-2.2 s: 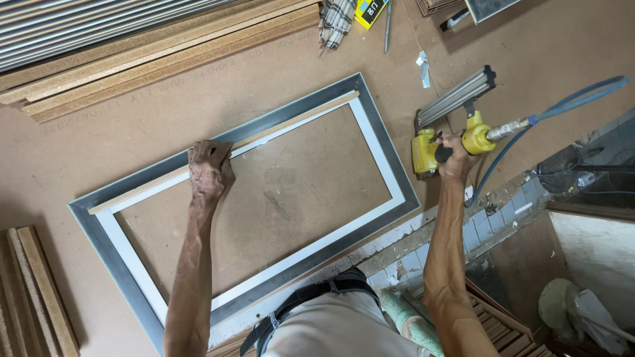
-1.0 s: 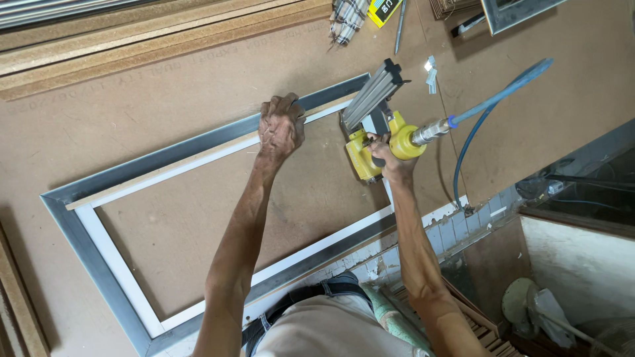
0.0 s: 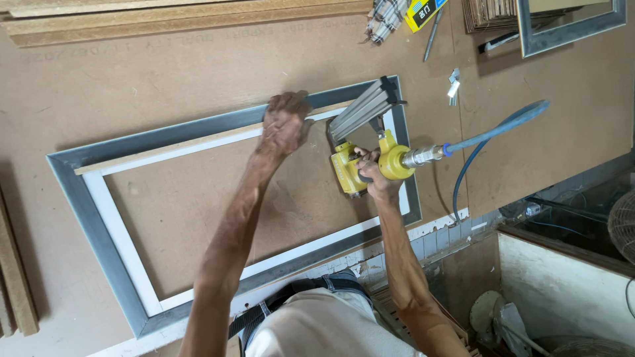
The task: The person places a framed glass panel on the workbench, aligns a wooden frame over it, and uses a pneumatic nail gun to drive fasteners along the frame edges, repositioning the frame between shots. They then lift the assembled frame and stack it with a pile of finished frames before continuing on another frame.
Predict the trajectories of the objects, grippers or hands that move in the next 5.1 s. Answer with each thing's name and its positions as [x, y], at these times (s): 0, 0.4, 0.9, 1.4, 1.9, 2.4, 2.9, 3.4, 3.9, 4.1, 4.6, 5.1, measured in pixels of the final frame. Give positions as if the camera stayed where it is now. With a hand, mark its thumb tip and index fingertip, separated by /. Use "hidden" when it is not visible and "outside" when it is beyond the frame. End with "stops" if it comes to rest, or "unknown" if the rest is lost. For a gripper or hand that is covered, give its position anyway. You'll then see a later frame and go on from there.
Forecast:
yellow pneumatic nail gun: [366, 147] [324, 149] [321, 156] [250, 171] [224, 179] [238, 186] [265, 172] [227, 160] [199, 156] [155, 148] [127, 156] [140, 159]
short wooden strip: hidden hidden hidden hidden hidden hidden [32, 233] [112, 225] [112, 230] [117, 228] [124, 234] [121, 231]
left hand: [307, 122]/[307, 110] [249, 132]/[249, 125] [246, 133]/[248, 128] [131, 160]/[133, 146] [155, 160]/[161, 145] [158, 163]/[163, 147] [41, 245]/[40, 234] [127, 234]/[122, 230] [119, 230]/[110, 231] [124, 228]/[117, 228] [133, 230]/[123, 231] [133, 226]/[124, 226]
right hand: [367, 164]/[372, 160] [323, 167]/[327, 162] [323, 175]/[327, 173] [255, 190]/[260, 182] [227, 197]/[232, 188] [242, 207]/[246, 198] [273, 189]/[274, 176] [239, 177]/[242, 171] [219, 173]/[220, 170] [179, 162]/[185, 160] [158, 164]/[162, 163] [170, 168]/[177, 165]

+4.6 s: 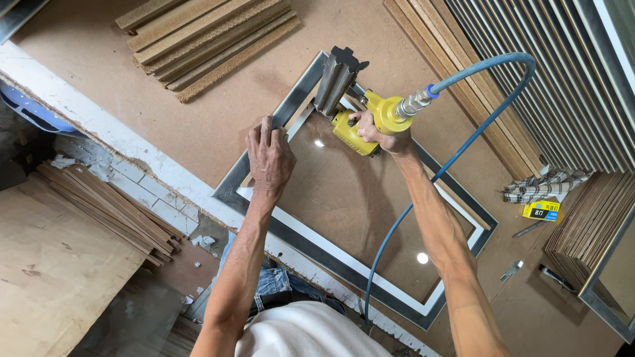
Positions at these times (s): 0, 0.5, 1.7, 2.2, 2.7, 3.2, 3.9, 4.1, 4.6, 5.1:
yellow pneumatic nail gun: [360, 109] [361, 117] [325, 177] [451, 306] outside outside outside outside outside outside
grey frame with glass panel: [354, 193] [354, 193] [354, 193] [364, 201] [470, 197] [546, 329] [371, 225] stops
long wooden strip: [409, 151] [409, 151] [409, 151] [408, 152] [480, 167] outside [322, 285] stops
short wooden strip: [283, 134] [283, 131] [280, 140] [268, 112] [395, 201] outside [449, 301] stops
long wooden strip: hidden hidden hidden hidden hidden hidden [449, 105] [443, 102] [454, 104] [414, 127]
left hand: [284, 137]/[280, 132] [286, 135]/[283, 130] [260, 169]/[256, 161] [256, 142]/[248, 113] [421, 113]/[465, 64] [618, 322]/outside [451, 108]/[470, 100] [436, 106]/[448, 99] [442, 113]/[462, 104] [417, 128]/[427, 124]
right hand: [365, 130]/[369, 132] [365, 138]/[371, 142] [331, 198]/[337, 202] [449, 315]/[456, 315] outside outside outside outside outside outside

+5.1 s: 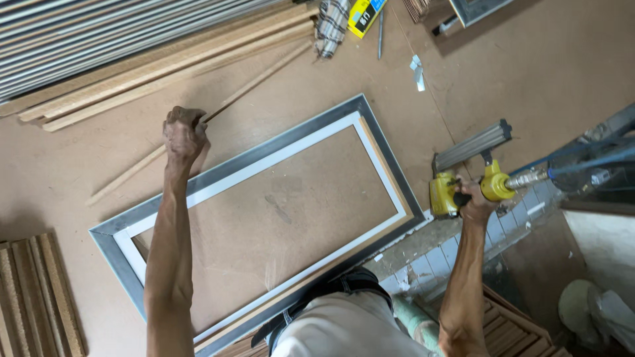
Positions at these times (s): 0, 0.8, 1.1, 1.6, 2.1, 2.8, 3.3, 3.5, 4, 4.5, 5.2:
yellow pneumatic nail gun: [469, 177] [467, 175] [462, 172] [388, 150] [374, 145] [382, 132] [375, 147] [372, 145] [373, 147] [316, 173] [307, 174]
long wooden strip: [200, 123] [236, 175] [239, 174] [240, 179] [236, 183] [257, 161] [237, 184] [236, 184] [237, 182] [241, 173] [245, 167]
left hand: [203, 120]/[202, 108] [240, 175]/[240, 165] [272, 165]/[266, 154] [308, 144]/[307, 138] [311, 143]/[310, 139] [310, 135]/[311, 126] [312, 141]/[311, 138] [312, 142]/[311, 138] [311, 142]/[311, 138] [246, 175]/[243, 166] [244, 170]/[244, 164]
right hand: [469, 183]/[477, 179] [465, 182]/[471, 180] [463, 180]/[471, 175] [390, 165]/[395, 160] [376, 156]/[381, 149] [384, 147]/[394, 122] [378, 161]/[383, 161] [375, 159]/[381, 159] [377, 163]/[382, 161] [319, 192]/[320, 188] [310, 187]/[314, 183]

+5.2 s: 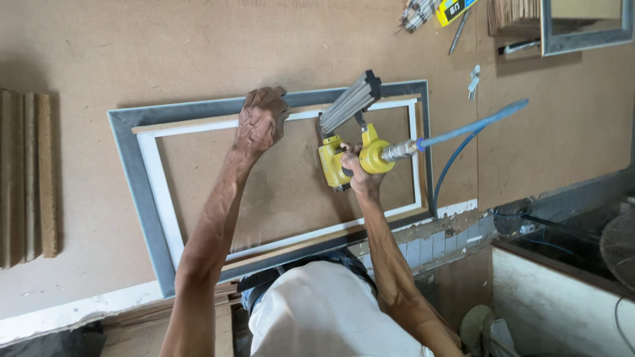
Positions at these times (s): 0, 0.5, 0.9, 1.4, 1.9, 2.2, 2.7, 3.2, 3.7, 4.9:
yellow pneumatic nail gun: [350, 141] [270, 150] [264, 153] [280, 156] [299, 213] [396, 228] [498, 204] [499, 181] [499, 165] [476, 182]
long wooden strip: [278, 112] [300, 107] [306, 109] [306, 107] [287, 102] stops
small silver nail strip: hidden hidden hidden hidden hidden hidden hidden hidden [465, 83] [449, 141]
left hand: [284, 115]/[286, 108] [197, 126]/[201, 114] [205, 127]/[211, 115] [205, 125]/[211, 114] [264, 175]/[283, 163] [344, 185]/[349, 201] [468, 169]/[451, 186] [460, 152]/[450, 164] [442, 136]/[432, 139] [437, 145]/[435, 135]
right hand: [347, 154]/[354, 151] [267, 165]/[274, 158] [263, 171]/[269, 164] [279, 174]/[285, 167] [289, 218]/[297, 216] [369, 239]/[375, 241] [481, 213]/[486, 214] [489, 196]/[492, 196] [494, 174]/[499, 171] [473, 198]/[478, 198]

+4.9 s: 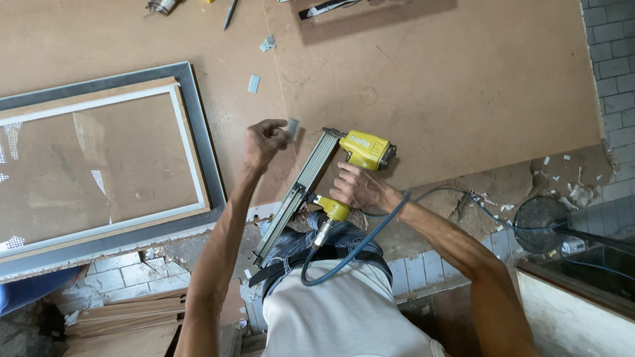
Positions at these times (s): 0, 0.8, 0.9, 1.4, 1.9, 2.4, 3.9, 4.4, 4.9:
yellow pneumatic nail gun: [337, 174] [340, 177] [340, 176] [336, 179] [337, 181] [340, 179] [263, 194] [244, 197] [250, 174]
small silver nail strip: [293, 128] [317, 159] [318, 158] hidden hidden hidden hidden hidden hidden
small silver nail strip: [254, 83] [254, 83] [254, 83] [252, 79] [287, 106] hidden hidden hidden hidden
left hand: [283, 135]/[282, 124] [319, 157]/[319, 154] [319, 155]/[318, 151] [267, 87]/[259, 80] [285, 99]/[283, 104] [307, 173]/[306, 172] [133, 194]/[168, 181] [142, 223]/[172, 220] [223, 178]/[221, 144]
right hand: [337, 194]/[344, 193] [336, 201]/[342, 198] [336, 201]/[342, 198] [337, 204]/[340, 200] [335, 203]/[339, 200] [336, 203]/[340, 199] [261, 213]/[274, 202] [247, 216]/[254, 215] [245, 198]/[256, 200]

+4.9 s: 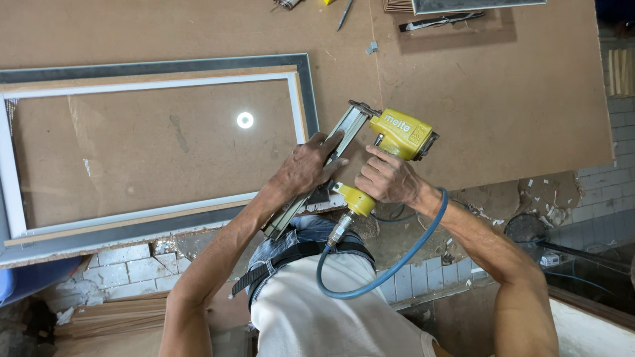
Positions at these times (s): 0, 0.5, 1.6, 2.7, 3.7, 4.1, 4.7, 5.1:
yellow pneumatic nail gun: [369, 159] [362, 152] [379, 158] [399, 144] [370, 177] [196, 135] [122, 123] [126, 125]
long wooden strip: [144, 78] [144, 78] [144, 78] [144, 78] [198, 87] [210, 93] [212, 93] [217, 98]
left hand: [344, 160]/[340, 131] [341, 162]/[329, 126] [341, 174]/[347, 135] [380, 104]/[384, 116] [80, 95]/[71, 71] [80, 109]/[77, 94] [98, 109]/[102, 94] [106, 111]/[109, 97]
right hand: [361, 180]/[371, 182] [358, 174]/[367, 176] [384, 179]/[391, 181] [375, 180]/[384, 177] [373, 207]/[377, 208] [197, 159]/[196, 149] [120, 138]/[127, 131] [125, 146]/[129, 136]

